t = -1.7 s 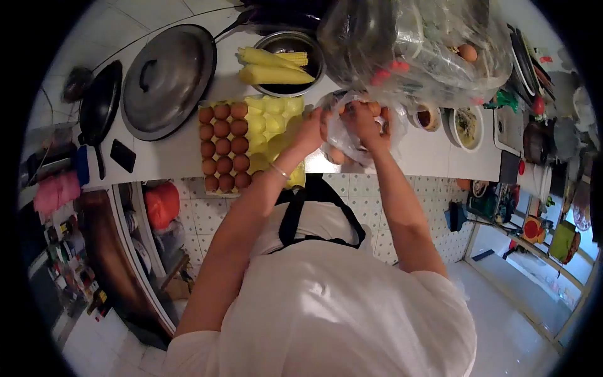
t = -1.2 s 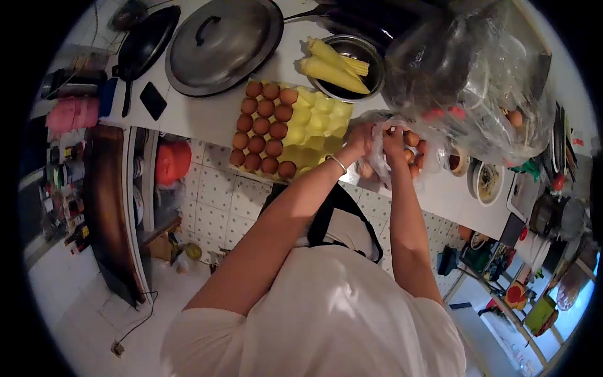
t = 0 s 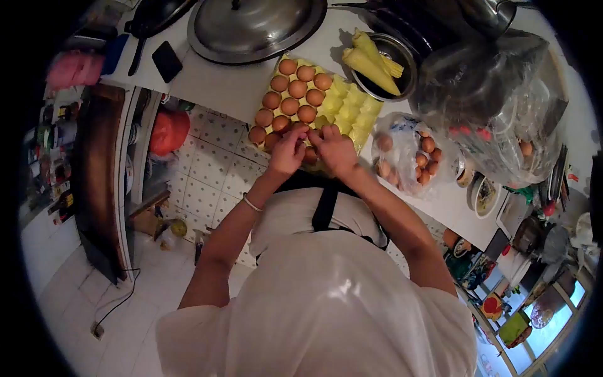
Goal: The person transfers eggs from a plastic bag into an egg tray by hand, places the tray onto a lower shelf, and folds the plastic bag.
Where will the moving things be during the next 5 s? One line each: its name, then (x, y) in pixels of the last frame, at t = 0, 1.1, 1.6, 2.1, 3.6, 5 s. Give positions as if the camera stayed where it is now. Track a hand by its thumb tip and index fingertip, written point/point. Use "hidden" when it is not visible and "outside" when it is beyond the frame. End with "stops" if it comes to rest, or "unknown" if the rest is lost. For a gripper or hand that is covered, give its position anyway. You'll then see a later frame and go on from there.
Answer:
thin clear plastic bag: (407, 153) (407, 153) (407, 153) (410, 155) (430, 160) (430, 160)
brown egg: (301, 132) (320, 140) stops
brown egg: (316, 136) (324, 120) (334, 126) stops
brown egg: hidden hidden hidden hidden (400, 140) (342, 94)
left hand: (302, 145)/(304, 129) (313, 142)/(320, 131) (346, 139)/(349, 131) (383, 155)/(383, 130) (405, 160)/(400, 125) (346, 104)/(340, 84)
right hand: (318, 148)/(312, 133) (320, 127)/(318, 119) (436, 151)/(439, 140) (411, 164)/(419, 147) (415, 125)/(419, 110) (362, 117)/(372, 104)

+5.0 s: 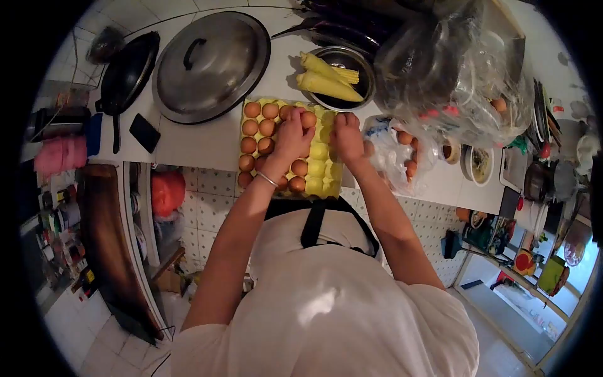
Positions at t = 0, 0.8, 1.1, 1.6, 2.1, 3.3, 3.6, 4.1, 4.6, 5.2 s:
brown egg: hidden hidden hidden hidden hidden hidden (390, 140) (343, 125) (326, 125) (328, 125)
left hand: (314, 128)/(303, 112) (319, 132)/(309, 115) (319, 132)/(312, 115) (318, 131)/(314, 114) (314, 126)/(316, 111) (316, 118)/(313, 123) (315, 124)/(309, 127) (307, 138)/(306, 127) (299, 166)/(301, 157) (371, 186)/(370, 187)
right hand: (334, 133)/(339, 119) (340, 133)/(345, 124) (347, 124)/(348, 120) (352, 118)/(351, 115) (354, 122)/(354, 118) (374, 147)/(375, 136) (390, 148)/(395, 135) (345, 133)/(350, 115) (327, 127)/(328, 117) (404, 158)/(401, 151)

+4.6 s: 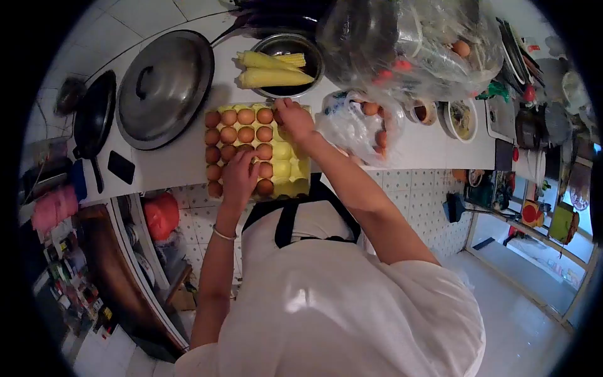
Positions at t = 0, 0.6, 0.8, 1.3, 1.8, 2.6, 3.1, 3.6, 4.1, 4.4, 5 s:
brown egg: hidden hidden hidden hidden (375, 114) (281, 133) stops
brown egg: hidden hidden hidden hidden (379, 141) (313, 147) (282, 151) stops
left hand: (257, 164)/(257, 155) (342, 167)/(343, 167) (339, 149)/(345, 157) (330, 136)/(336, 137) (328, 140)/(332, 144) (277, 145)/(277, 131) (278, 137)/(279, 126) (264, 133)/(264, 122) (296, 131)/(297, 120) (380, 164)/(383, 163) (361, 145)/(359, 141)
right hand: (280, 118)/(279, 108) (367, 130)/(362, 123) (364, 144)/(361, 138) (351, 136)/(350, 125) (377, 132)/(372, 121) (284, 146)/(290, 126) (277, 159)/(278, 149) (281, 159)/(273, 149) (329, 177)/(327, 168) (370, 126)/(369, 121) (364, 143)/(367, 133)

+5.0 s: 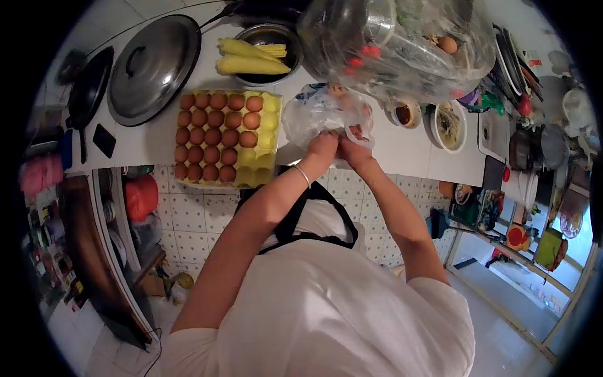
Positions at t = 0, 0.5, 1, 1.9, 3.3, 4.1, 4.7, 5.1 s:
brown egg: hidden (341, 133) (285, 155) (243, 156) stops
brown egg: hidden (327, 129) (225, 162) (242, 176) hidden (244, 174) stops
brown egg: hidden hidden hidden hidden hidden hidden (340, 111) (279, 99)
brown egg: hidden hidden hidden hidden hidden hidden (332, 130) (263, 126)
left hand: (332, 141)/(331, 137) (321, 135)/(319, 124) (230, 172)/(217, 155) (241, 180)/(242, 171) (348, 135)/(351, 126) (339, 96)/(340, 92) (328, 138)/(337, 117) (266, 134)/(259, 116)
right hand: (337, 139)/(342, 130) (339, 144)/(340, 125) (289, 166)/(278, 144) (245, 162)/(237, 154) (341, 128)/(343, 115) (344, 98)/(355, 101) (339, 115)/(343, 98) (277, 110)/(285, 87)

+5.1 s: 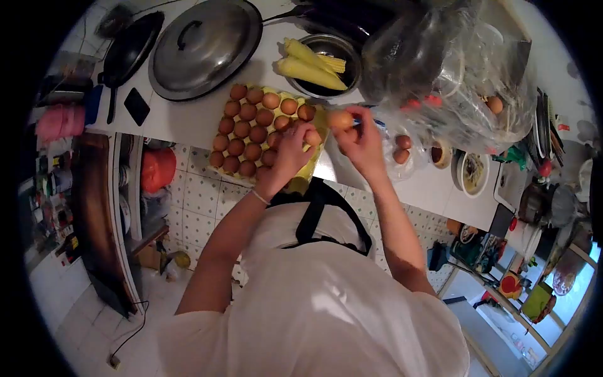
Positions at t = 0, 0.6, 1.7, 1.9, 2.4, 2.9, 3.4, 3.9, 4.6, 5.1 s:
thin clear plastic bag: (386, 146) (386, 146) (386, 146) (386, 146) (386, 146) (376, 140) (391, 148) (379, 140) (380, 147) (380, 147)
brown egg: (340, 120) (322, 117) stops
brown egg: (349, 137) hidden (328, 145) (313, 152) stops
brown egg: (403, 142) (403, 142) (403, 142) (403, 142) (403, 142) (399, 141) (394, 140) (389, 139) (301, 167) (302, 168)
left hand: (314, 147)/(312, 129) (315, 142)/(320, 131) (298, 136)/(304, 122) (287, 140)/(290, 130) (294, 148)/(298, 142) (372, 169)/(384, 160) (364, 182)/(375, 173) (365, 158)/(369, 149) (274, 171)/(278, 165) (298, 205)/(300, 192)
right hand: (338, 132)/(350, 111) (325, 126)/(322, 111) (330, 138)/(327, 130) (311, 159)/(314, 142) (312, 156)/(316, 146) (395, 143)/(403, 134) (401, 152)/(408, 146) (399, 140)/(391, 135) (302, 180)/(301, 165) (305, 176)/(307, 164)

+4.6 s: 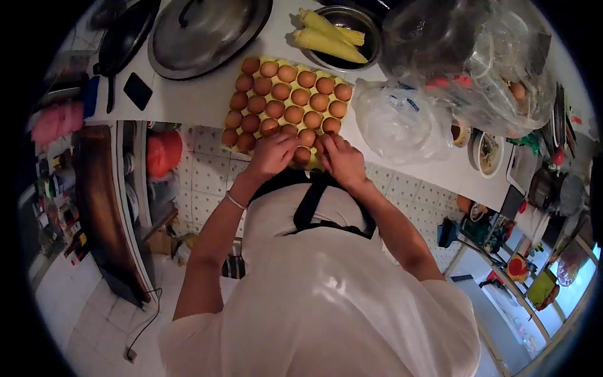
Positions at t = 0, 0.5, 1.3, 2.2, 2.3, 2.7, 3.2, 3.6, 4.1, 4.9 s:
brown egg: (517, 91) (517, 91) (517, 91) (517, 91) (517, 91) (517, 91) (540, 96) (324, 109) (285, 102) (288, 100)
left hand: (295, 147)/(299, 141) (318, 182)/(320, 169) (315, 192)/(322, 172) (308, 190)/(319, 172) (307, 187)/(319, 170) (302, 169)/(307, 155) (287, 161)/(289, 147) (234, 131)/(232, 120) (216, 125)/(214, 115) (241, 85)/(258, 88)
right hand: (324, 156)/(324, 141) (326, 152)/(329, 140) (323, 174)/(323, 156) (321, 172)/(313, 164) (322, 172)/(314, 164) (542, 93)/(547, 89) (539, 97)/(545, 95) (322, 124)/(322, 98) (286, 115)/(285, 96) (344, 122)/(332, 123)

